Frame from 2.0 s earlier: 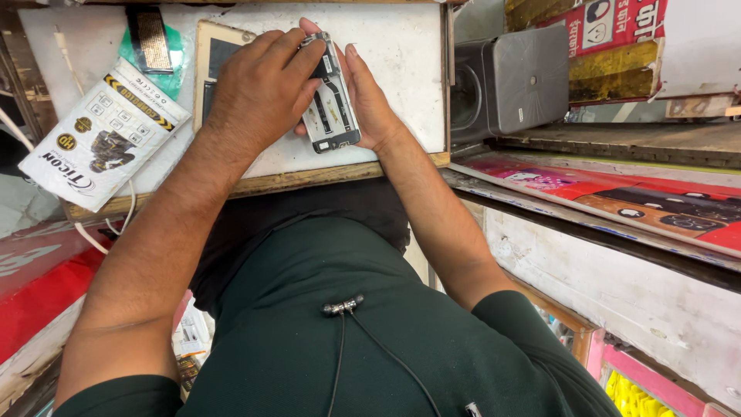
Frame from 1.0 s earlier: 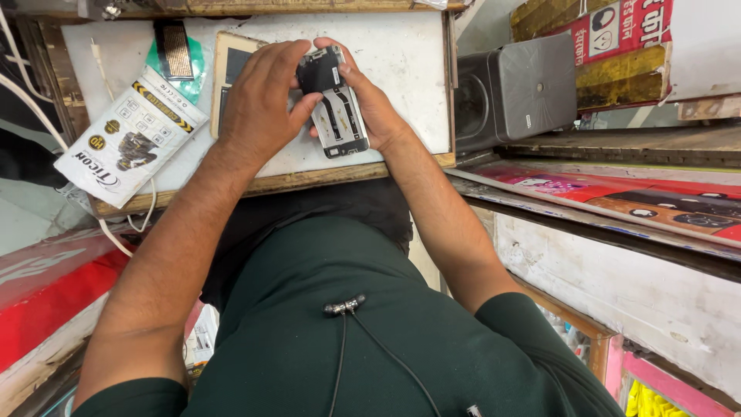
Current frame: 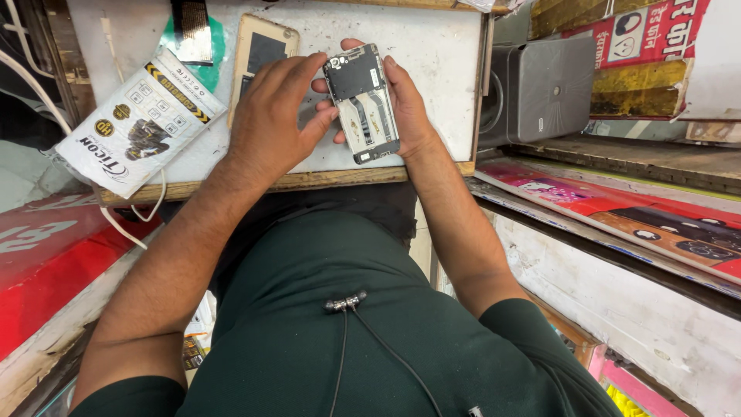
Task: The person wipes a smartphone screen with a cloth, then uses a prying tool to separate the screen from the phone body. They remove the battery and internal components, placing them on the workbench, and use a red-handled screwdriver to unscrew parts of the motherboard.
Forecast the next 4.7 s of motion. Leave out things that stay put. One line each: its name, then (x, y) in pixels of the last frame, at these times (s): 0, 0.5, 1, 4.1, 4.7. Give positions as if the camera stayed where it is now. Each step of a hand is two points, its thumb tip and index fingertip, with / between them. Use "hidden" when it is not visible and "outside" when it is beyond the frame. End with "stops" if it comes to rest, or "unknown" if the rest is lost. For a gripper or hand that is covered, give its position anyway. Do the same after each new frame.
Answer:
silver phone mid-frame: (362, 104) (364, 113) (377, 124) (419, 86) (390, 104)
black phone motherboard: (353, 73) (355, 80) (368, 82) (413, 51) (376, 72)
left hand: (339, 111)/(326, 49) (360, 102)/(340, 38) (378, 87)/(361, 42) outside (369, 105)/(357, 38)
right hand: (376, 5)/outside (377, 21)/(304, 5) (371, 34)/(312, 19) outside (389, 37)/outside

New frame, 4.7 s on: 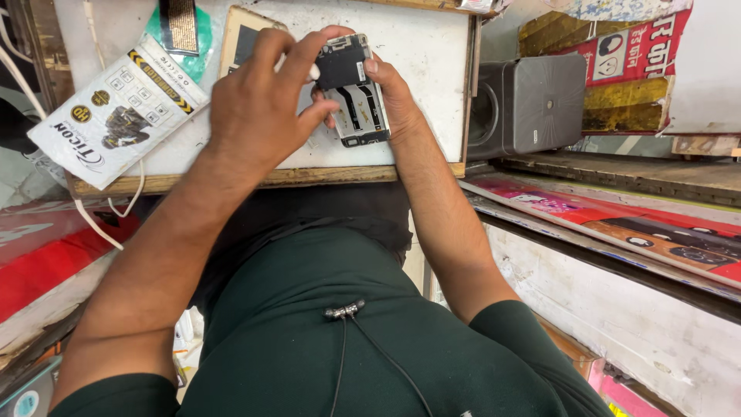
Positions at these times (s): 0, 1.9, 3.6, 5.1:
silver phone mid-frame: (353, 91) (391, 26) (324, 40) (355, 41)
silver display panel with flex cable: hidden hidden (407, 58) (310, 62)
right hand: (344, 11)/outside outside outside (345, 115)/(339, 137)

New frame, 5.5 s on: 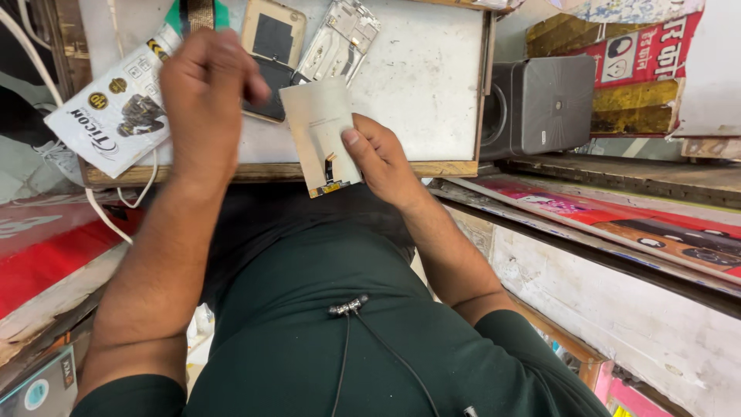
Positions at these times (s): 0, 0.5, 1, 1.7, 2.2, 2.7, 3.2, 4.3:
silver display panel with flex cable: (321, 137) (290, 83) (302, 94) (314, 108) (329, 122) (340, 126) (335, 145) (302, 135)
left hand: (251, 53)/(262, 60) (306, 105)/(305, 91) (315, 112)/(313, 97) (325, 127)/(320, 118) (336, 137)/(335, 114) (344, 146)/(344, 126) (341, 157)/(353, 138) (313, 152)/(317, 137)
right hand: (340, 114)/(313, 117) (360, 126)/(338, 129) (348, 155)/(349, 154) (341, 156)/(359, 160) (355, 136)/(355, 156) (368, 137)/(371, 146) (390, 133)/(375, 126) (376, 162)/(377, 167)

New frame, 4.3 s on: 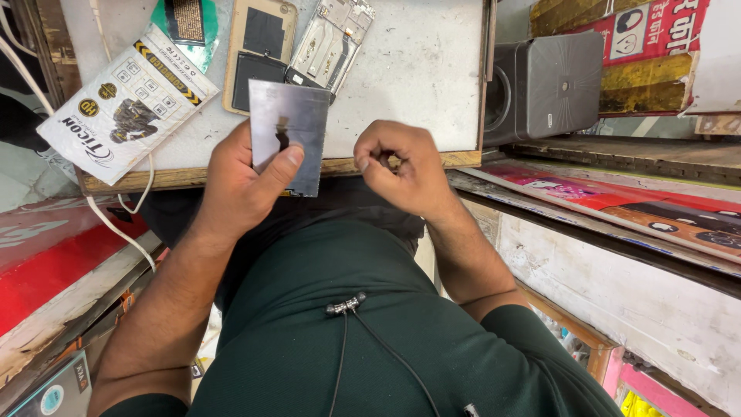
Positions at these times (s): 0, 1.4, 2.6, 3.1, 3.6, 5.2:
silver display panel with flex cable: (287, 137) (341, 150) (367, 169) (368, 164) (424, 78) (478, 54)
left hand: (299, 153)/(303, 137) (351, 159)/(360, 147) (373, 174)/(379, 160) (271, 70)/(286, 109) (331, 231)/(323, 210) unknown
right hand: (364, 160)/(365, 165) (369, 148)/(372, 156) (396, 132)/(398, 142) (368, 149)/(344, 154) (426, 75)/(412, 74) (469, 27)/(461, 28)

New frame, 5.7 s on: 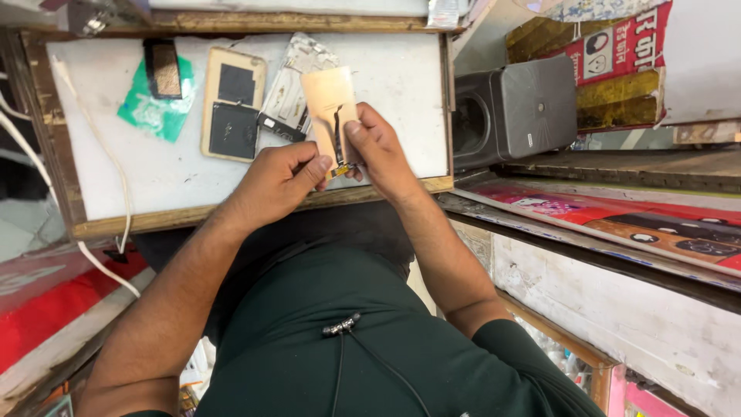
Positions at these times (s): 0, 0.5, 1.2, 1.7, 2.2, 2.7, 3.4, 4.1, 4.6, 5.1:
silver phone mid-frame: (292, 87) (292, 87) (292, 87) (292, 87) (292, 87) (292, 87) (339, 90) (309, 120) stops
silver display panel with flex cable: (332, 120) (299, 150) (157, 120) (164, 106) stops
left hand: (324, 143)/(324, 158) (309, 148)/(305, 153) (158, 134)/(137, 103) (286, 133)/(288, 111) (320, 161)/(311, 141) (326, 172)/(319, 165) (273, 163)/(256, 152) (310, 153)/(316, 142) (307, 159)/(318, 147) (302, 161)/(319, 156)
right hand: (338, 105)/(325, 112) (316, 128)/(308, 133) (341, 119)/(329, 122) (364, 103)/(355, 96) (368, 104)/(359, 99) (357, 113)/(347, 107) (332, 134)/(334, 112) (365, 139)/(334, 118) (372, 139)/(342, 120) (372, 143)/(346, 123)

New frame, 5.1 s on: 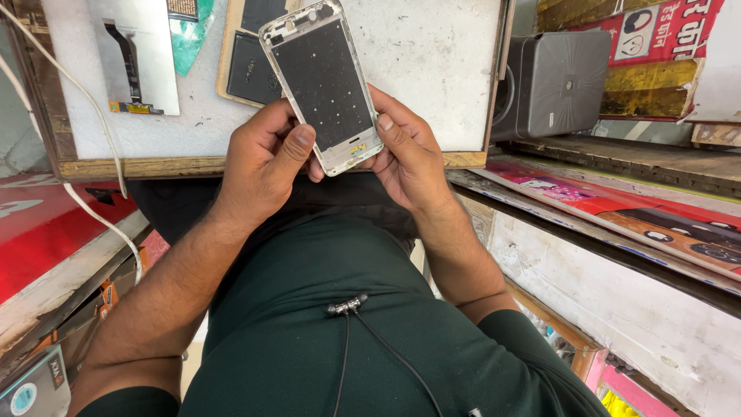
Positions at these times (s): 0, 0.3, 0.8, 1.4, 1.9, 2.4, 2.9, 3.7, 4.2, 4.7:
silver phone mid-frame: (321, 86) (307, 66) (312, 54) (350, 53) stops
black phone battery: (252, 68) (252, 68) (252, 68) (252, 68) (269, 80) (274, 81) (415, 64) stops
gold phone back cover: (249, 41) (249, 41) (249, 41) (249, 41) (265, 50) (279, 54) stops
left hand: (307, 129)/(325, 123) (317, 120)/(298, 64) (333, 80)/(351, 75) (251, 111)/(228, 70) (273, 116)/(230, 36) (272, 76)/(251, 47) (354, 123)/(356, 94) (204, 26)/(203, 28) unknown
right hand: (387, 115)/(358, 87) (355, 142)/(351, 98) (342, 142)/(344, 119) (352, 121)/(364, 87) (335, 116)/(339, 91) (357, 106)/(361, 75) (417, 64)/(427, 28) (406, 42)/(405, 26) (386, 77)/(375, 56) (380, 91)/(368, 74)

